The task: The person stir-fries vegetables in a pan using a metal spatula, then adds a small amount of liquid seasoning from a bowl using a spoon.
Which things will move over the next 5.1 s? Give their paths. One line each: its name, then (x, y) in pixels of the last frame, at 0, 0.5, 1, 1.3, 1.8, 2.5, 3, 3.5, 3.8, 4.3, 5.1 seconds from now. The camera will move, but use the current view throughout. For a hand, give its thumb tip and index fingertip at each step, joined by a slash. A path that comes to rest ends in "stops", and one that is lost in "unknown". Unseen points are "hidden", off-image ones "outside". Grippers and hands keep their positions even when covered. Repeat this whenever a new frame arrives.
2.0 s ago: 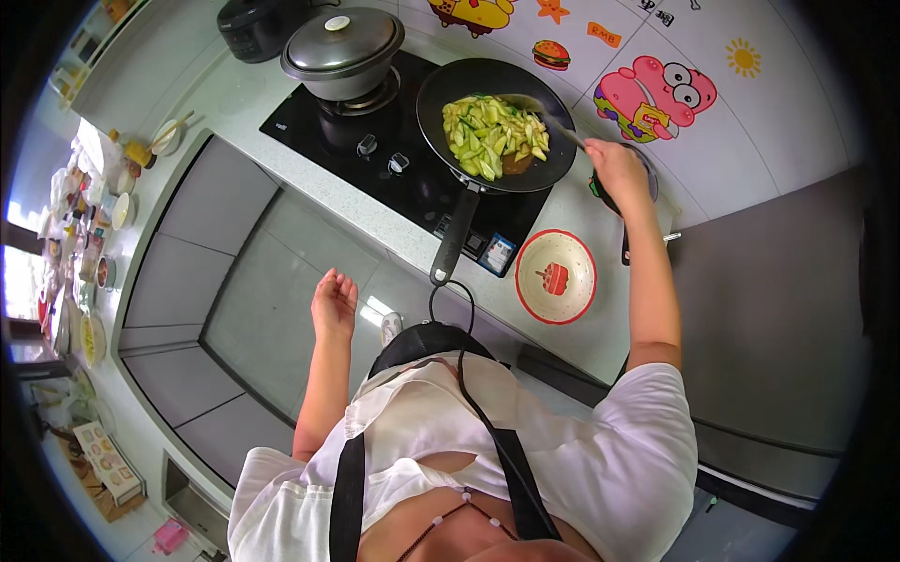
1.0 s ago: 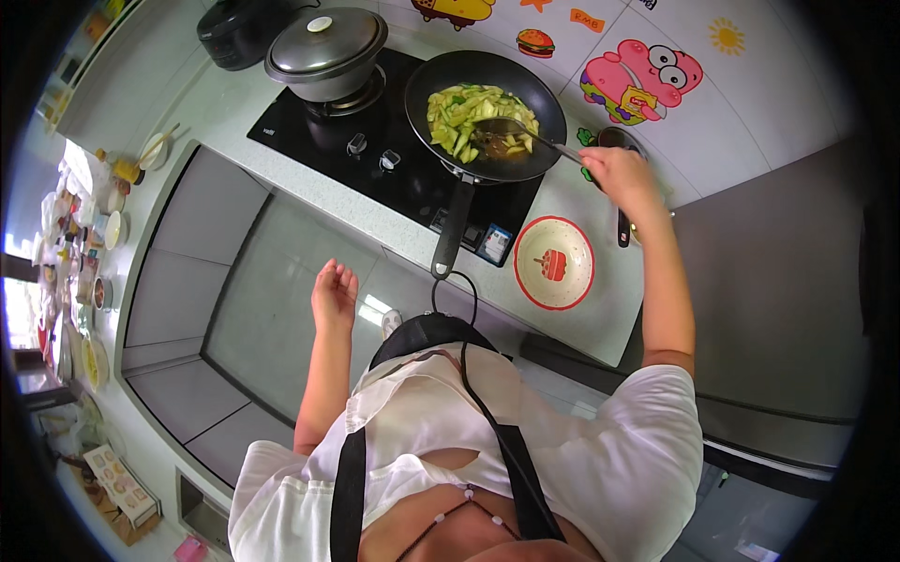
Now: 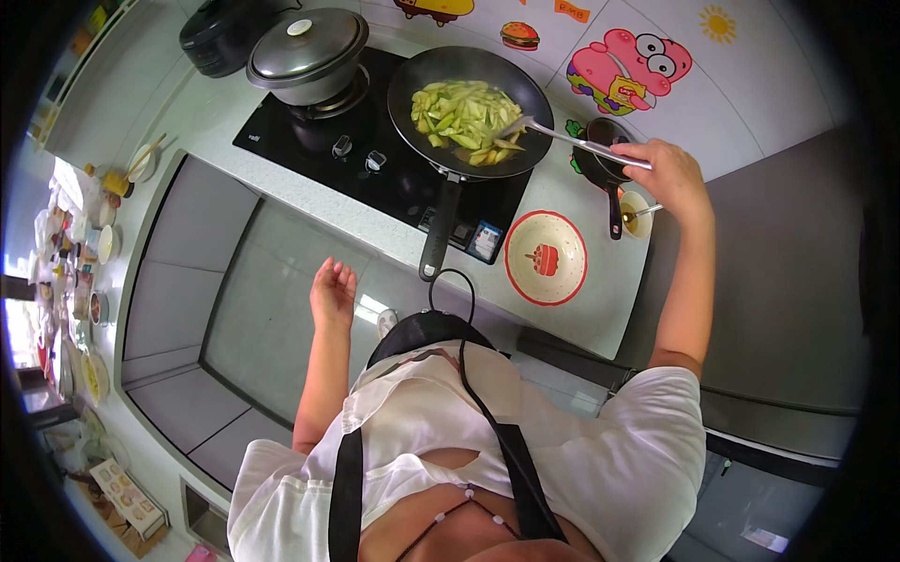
metal spatula: (548, 132) (553, 131) (537, 93) (532, 90) (510, 93) (472, 131) (493, 117) (511, 116) (507, 120) (522, 145) (514, 157)
right hand: (633, 172)/(623, 151) (628, 149)/(615, 131) (609, 109)/(596, 90) (585, 121)/(583, 109) (540, 132)/(543, 119) (535, 192)/(525, 170) (526, 171)/(523, 149) (533, 172)/(534, 151) (532, 174)/(533, 153) (541, 214)/(543, 190) (558, 223)/(554, 201)

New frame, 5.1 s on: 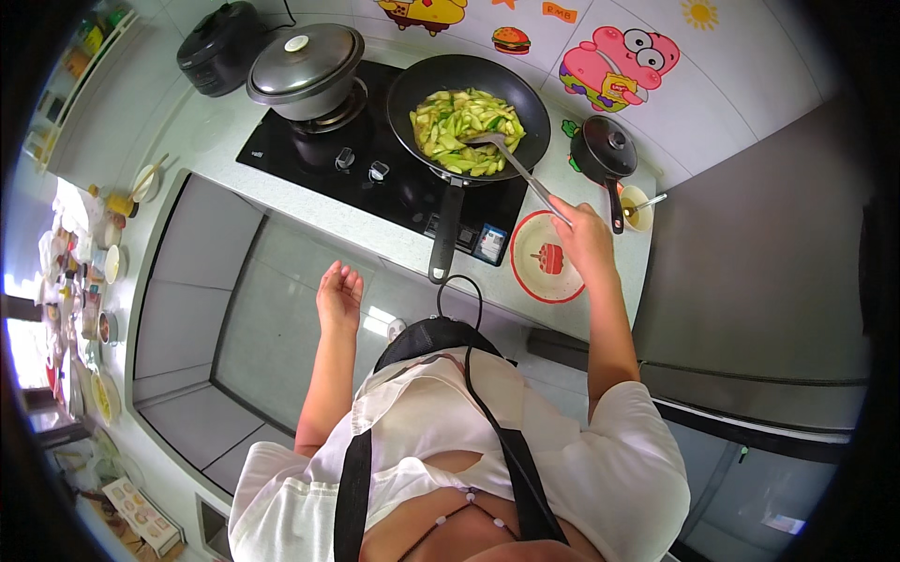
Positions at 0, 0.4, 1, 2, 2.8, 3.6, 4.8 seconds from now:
metal spatula: (512, 159) (493, 136) (521, 156) (515, 152) (492, 147) (528, 149) (531, 163)
right hand: (559, 219)/(554, 198) (548, 213)/(545, 188) (540, 216)/(543, 197) (555, 223)/(554, 200) (535, 212)/(533, 189) (572, 215)/(571, 192) (596, 218)/(592, 197)

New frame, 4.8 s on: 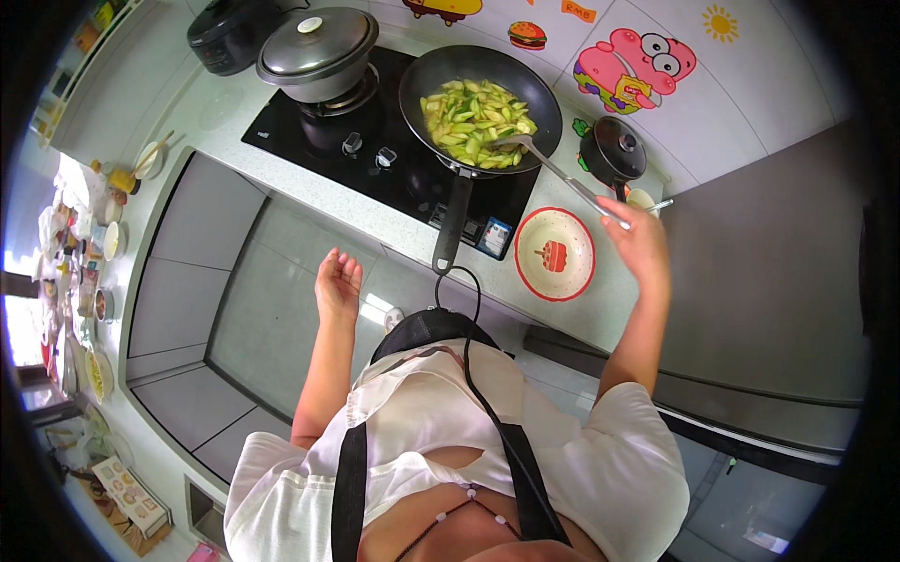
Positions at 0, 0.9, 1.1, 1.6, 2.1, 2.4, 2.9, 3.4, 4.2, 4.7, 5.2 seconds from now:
metal spatula: (543, 160) (568, 119) (550, 127) (534, 132) (482, 91) (492, 98) (539, 121) (515, 148) (525, 141) (519, 153) (482, 147)
right hand: (605, 220)/(602, 198) (644, 122)/(632, 108) (622, 130)/(613, 120) (616, 110)/(605, 107) (570, 69)/(559, 75) (557, 105)/(552, 88) (586, 156)/(587, 146) (566, 197)/(565, 178) (565, 183)/(563, 176) (562, 198)/(562, 189) (524, 197)/(524, 179)

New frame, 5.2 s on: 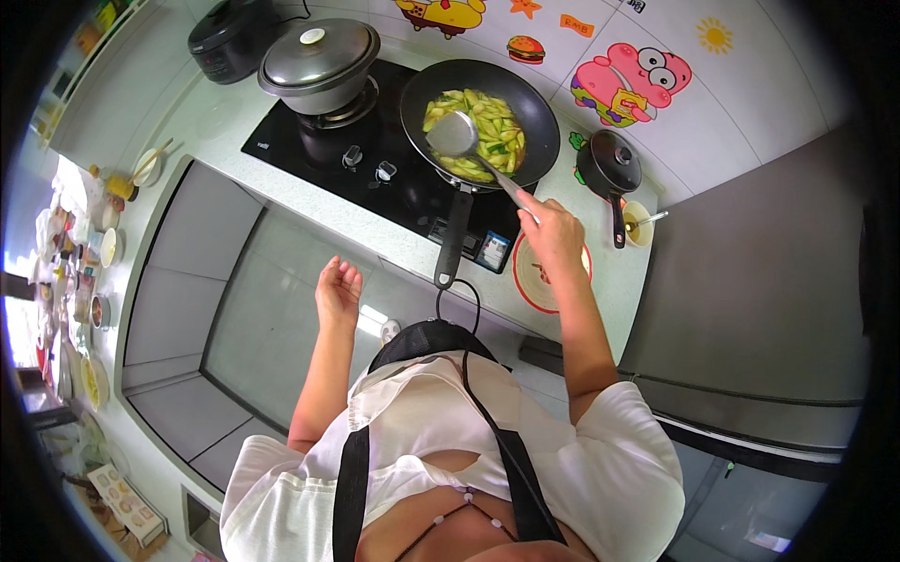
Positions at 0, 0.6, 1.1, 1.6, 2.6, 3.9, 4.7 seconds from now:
metal spatula: (482, 162) (490, 117) (515, 136) (510, 147) (569, 161) (563, 150) (540, 163)
right hand: (523, 212)/(523, 194) (529, 148)/(531, 139) (553, 172)/(555, 164) (552, 186)/(552, 175) (618, 186)/(615, 172) (612, 177)/(612, 157) (593, 197)/(593, 183)

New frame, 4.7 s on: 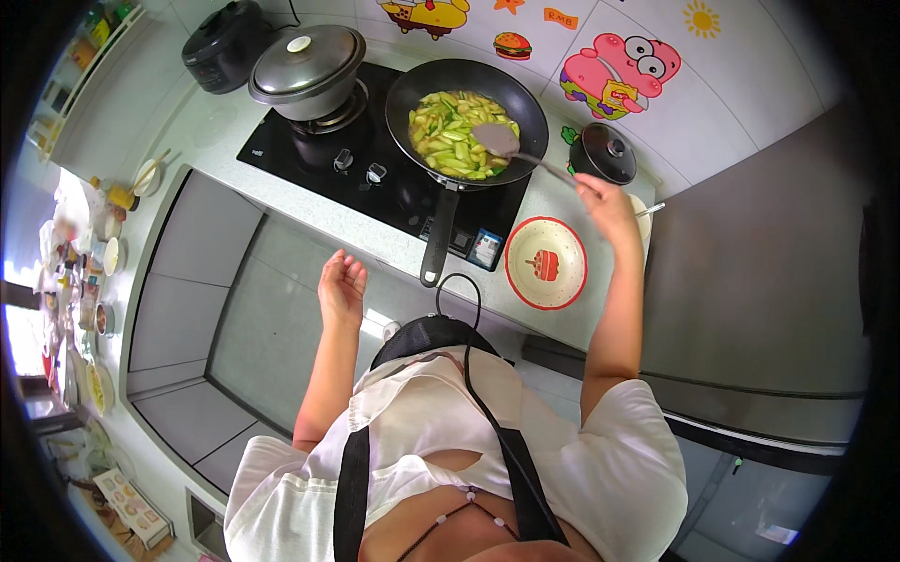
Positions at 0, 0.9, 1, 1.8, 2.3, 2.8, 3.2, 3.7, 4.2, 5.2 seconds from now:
metal spatula: (526, 157) (506, 134) (503, 132) (471, 158) (549, 122) (547, 122) (551, 137) (512, 137) (466, 101) (497, 162)
left hand: (337, 257)/(342, 251) (358, 271)/(359, 263) (352, 268)/(353, 260) (361, 231)/(364, 225) (373, 222)/(374, 216) (367, 240)/(369, 233) (362, 246)/(363, 238) (363, 246)/(363, 238) (348, 256)/(348, 248) (361, 239)/(362, 230)

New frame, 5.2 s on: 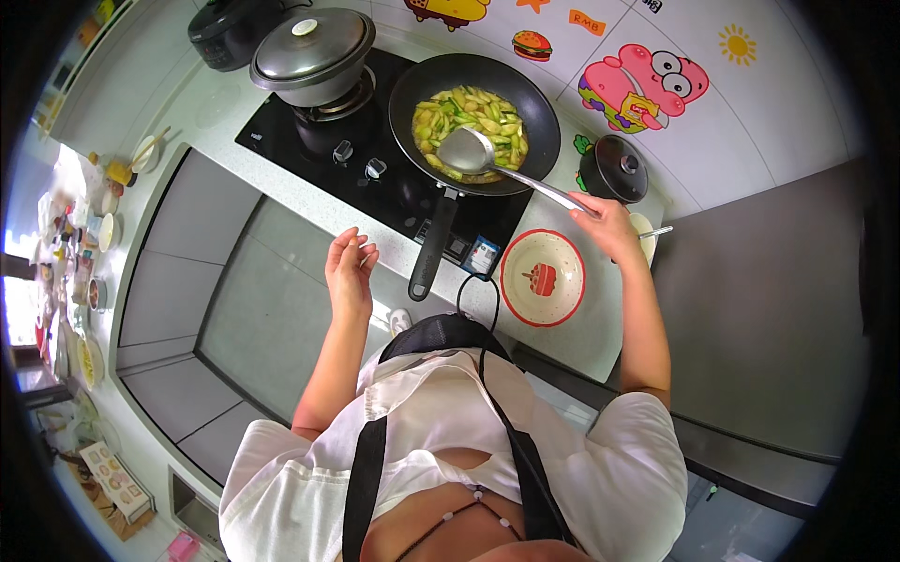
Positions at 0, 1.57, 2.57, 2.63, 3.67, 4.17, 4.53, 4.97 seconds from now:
metal spatula: (503, 170) (507, 121) (533, 158) (534, 159) (543, 176) (548, 171) (541, 159) (524, 160)
right hand: (575, 213)/(574, 196) (558, 157)/(556, 156) (585, 191)/(581, 185) (587, 193)/(583, 186) (602, 213)/(602, 199) (619, 202)/(614, 187) (601, 191)/(600, 179) (585, 196)/(582, 183)

